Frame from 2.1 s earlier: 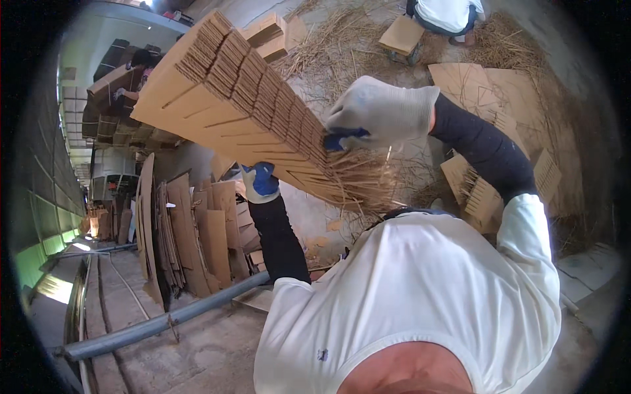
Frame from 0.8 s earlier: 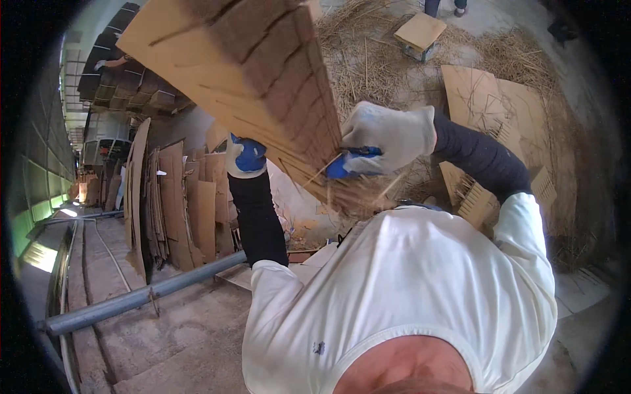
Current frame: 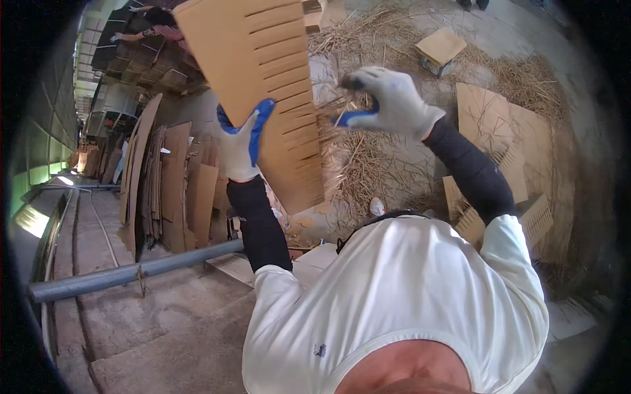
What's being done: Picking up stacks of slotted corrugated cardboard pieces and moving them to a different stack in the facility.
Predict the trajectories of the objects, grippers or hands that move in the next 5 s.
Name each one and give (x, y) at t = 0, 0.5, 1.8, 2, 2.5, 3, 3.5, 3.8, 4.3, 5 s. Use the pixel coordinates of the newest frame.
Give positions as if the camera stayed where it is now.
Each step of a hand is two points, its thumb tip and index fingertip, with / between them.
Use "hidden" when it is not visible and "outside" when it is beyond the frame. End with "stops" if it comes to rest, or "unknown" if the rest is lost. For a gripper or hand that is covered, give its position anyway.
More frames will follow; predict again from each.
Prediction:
stack of slotted cardboard pieces: (268, 98) (267, 104) (291, 91) (273, 98) (276, 99) (257, 104) (294, 106) (275, 106) (248, 104) (238, 118)
left hand: (257, 104)/(242, 94) (258, 112)/(246, 100) (269, 114)/(261, 89) (246, 113)/(241, 86) (237, 121)/(235, 91) (238, 120)/(226, 93) (245, 121)/(246, 86) (227, 112)/(230, 85) (219, 110)/(211, 90) (210, 123)/(204, 103)
right hand: (344, 113)/(358, 84) (370, 97)/(371, 81) (355, 150)/(355, 132) (380, 145)/(373, 126) (358, 153)/(364, 132) (386, 120)/(374, 91) (350, 182)/(362, 161) (354, 180)/(362, 170) (344, 152)/(347, 118) (368, 117)/(374, 107)

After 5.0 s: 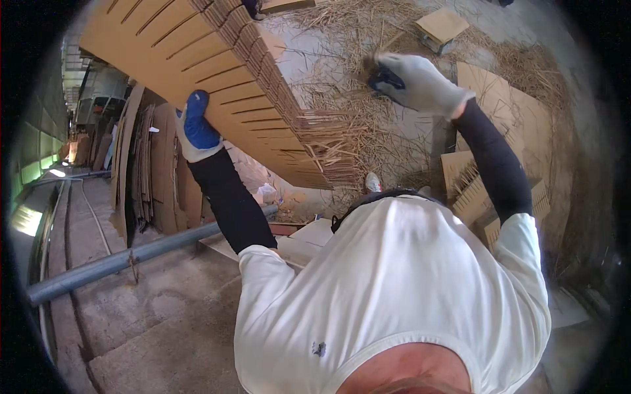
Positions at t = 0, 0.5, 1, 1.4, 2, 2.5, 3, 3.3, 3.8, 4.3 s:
stack of slotted cardboard pieces: (229, 87) (246, 79) (291, 52) (347, 50) (352, 47) (311, 54) (276, 48) (229, 68) (269, 77) (240, 78)
left hand: (198, 92)/(192, 72) (206, 87)/(200, 64) (269, 51)/(249, 36) (327, 73)/(307, 45) (333, 102)/(317, 76) (295, 118)/(286, 88) (274, 117)/(262, 90) (244, 125)/(232, 105) (267, 133)/(252, 109) (250, 132)/(244, 112)
right hand: (372, 84)/(378, 75) (357, 122)/(350, 110) (314, 71)/(320, 18) (375, 9)/outside (384, 12)/outside (376, 93)/(378, 82) (356, 81)/(357, 78) (398, 44)/(386, 53) (330, 104)/(333, 92) (379, 71)/(373, 63)

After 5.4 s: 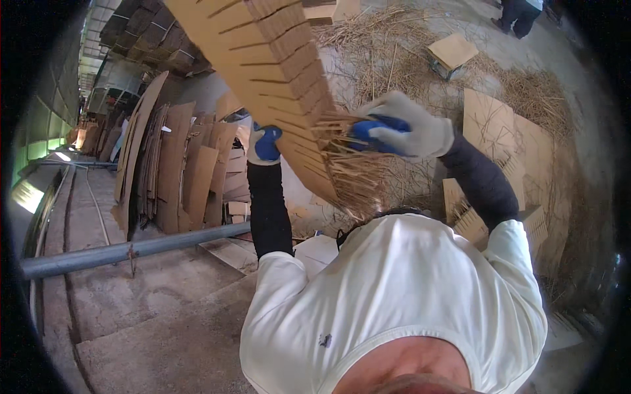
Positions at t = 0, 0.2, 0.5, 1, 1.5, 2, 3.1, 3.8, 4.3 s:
stack of slotted cardboard pieces: (281, 89) (255, 94) (282, 93) (270, 94) (299, 95) (305, 109) (291, 98) (303, 99) (304, 103)
left hand: (273, 133)/(271, 104) (254, 140)/(251, 118) (272, 130)/(267, 115) (263, 137)/(255, 116) (282, 132)/(273, 112) (272, 139)/(277, 102) (273, 131)/(258, 104) (282, 120)/(274, 96) (272, 125)/(264, 97)
right hand: (371, 137)/(364, 122) (384, 98)/(386, 81) (346, 125)/(349, 100) (373, 122)/(377, 110) (349, 143)/(365, 126) (357, 164)/(363, 153) (347, 151)/(362, 129) (364, 148)/(375, 139) (370, 158)/(387, 152)

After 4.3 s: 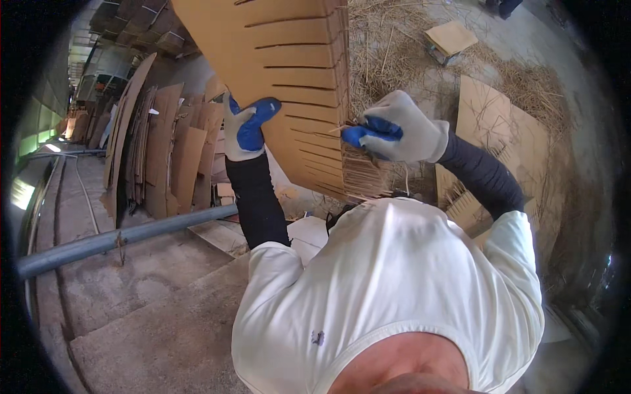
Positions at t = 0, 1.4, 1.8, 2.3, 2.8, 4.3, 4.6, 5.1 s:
stack of slotted cardboard pieces: (294, 79) (277, 90) (281, 88) (237, 82) (279, 80) (352, 83) (377, 90) (375, 77)
left hand: (259, 101)/(252, 73) (247, 117)/(260, 88) (251, 110)/(250, 89) (237, 122)/(230, 100) (266, 113)/(252, 90) (340, 87)/(329, 71) (368, 147)/(359, 131) (366, 155)/(360, 135)
right hand: (362, 136)/(380, 131) (342, 168)/(357, 154) (359, 149)/(371, 144) (352, 121)/(350, 88) (367, 136)/(360, 126) (369, 89)/(376, 72) (396, 88)/(398, 75) (399, 80)/(400, 68)

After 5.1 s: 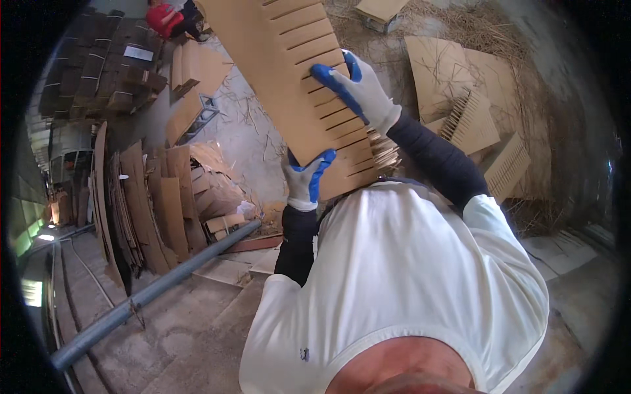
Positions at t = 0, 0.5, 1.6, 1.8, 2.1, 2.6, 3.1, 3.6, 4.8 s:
stack of slotted cardboard pieces: (301, 79) (219, 94) (226, 120) (219, 125) (214, 129) (186, 130) (223, 136) (215, 131) (214, 137)
left hand: (323, 156)/(310, 139) (273, 175)/(258, 151) (265, 196)/(242, 163) (259, 200)/(240, 169) (252, 203)/(233, 173) (233, 196)/(216, 175) (250, 203)/(236, 174) (248, 198)/(236, 174) (244, 209)/(222, 182)
right hand: (320, 74)/(320, 60) (333, 138)/(338, 110) (334, 144)/(351, 125) (329, 142)/(337, 128) (333, 138)/(317, 122) (308, 93)/(296, 70) (307, 168)/(320, 143) (306, 158)/(334, 142) (358, 127)/(350, 135)

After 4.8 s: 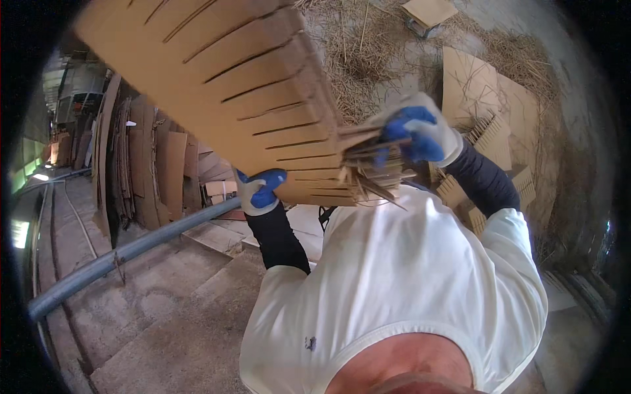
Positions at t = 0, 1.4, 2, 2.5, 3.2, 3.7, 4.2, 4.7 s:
stack of slotted cardboard pieces: (246, 97) (192, 119) (249, 104) (270, 111) (274, 121) (288, 99) (292, 94) (280, 97)
left hand: (262, 177)/(243, 145) (222, 184)/(205, 154) (254, 166)/(230, 133) (254, 177)/(236, 135) (262, 151)/(248, 116) (262, 154)/(249, 116) (259, 146)/(250, 106) (262, 148)/(260, 109)
right hand: (406, 123)/(392, 128) (385, 88)/(373, 62) (345, 161)/(353, 127) (361, 178)/(382, 153) (365, 199)/(390, 175) (368, 152)/(389, 146) (368, 154)/(391, 151) (376, 139)/(378, 133)

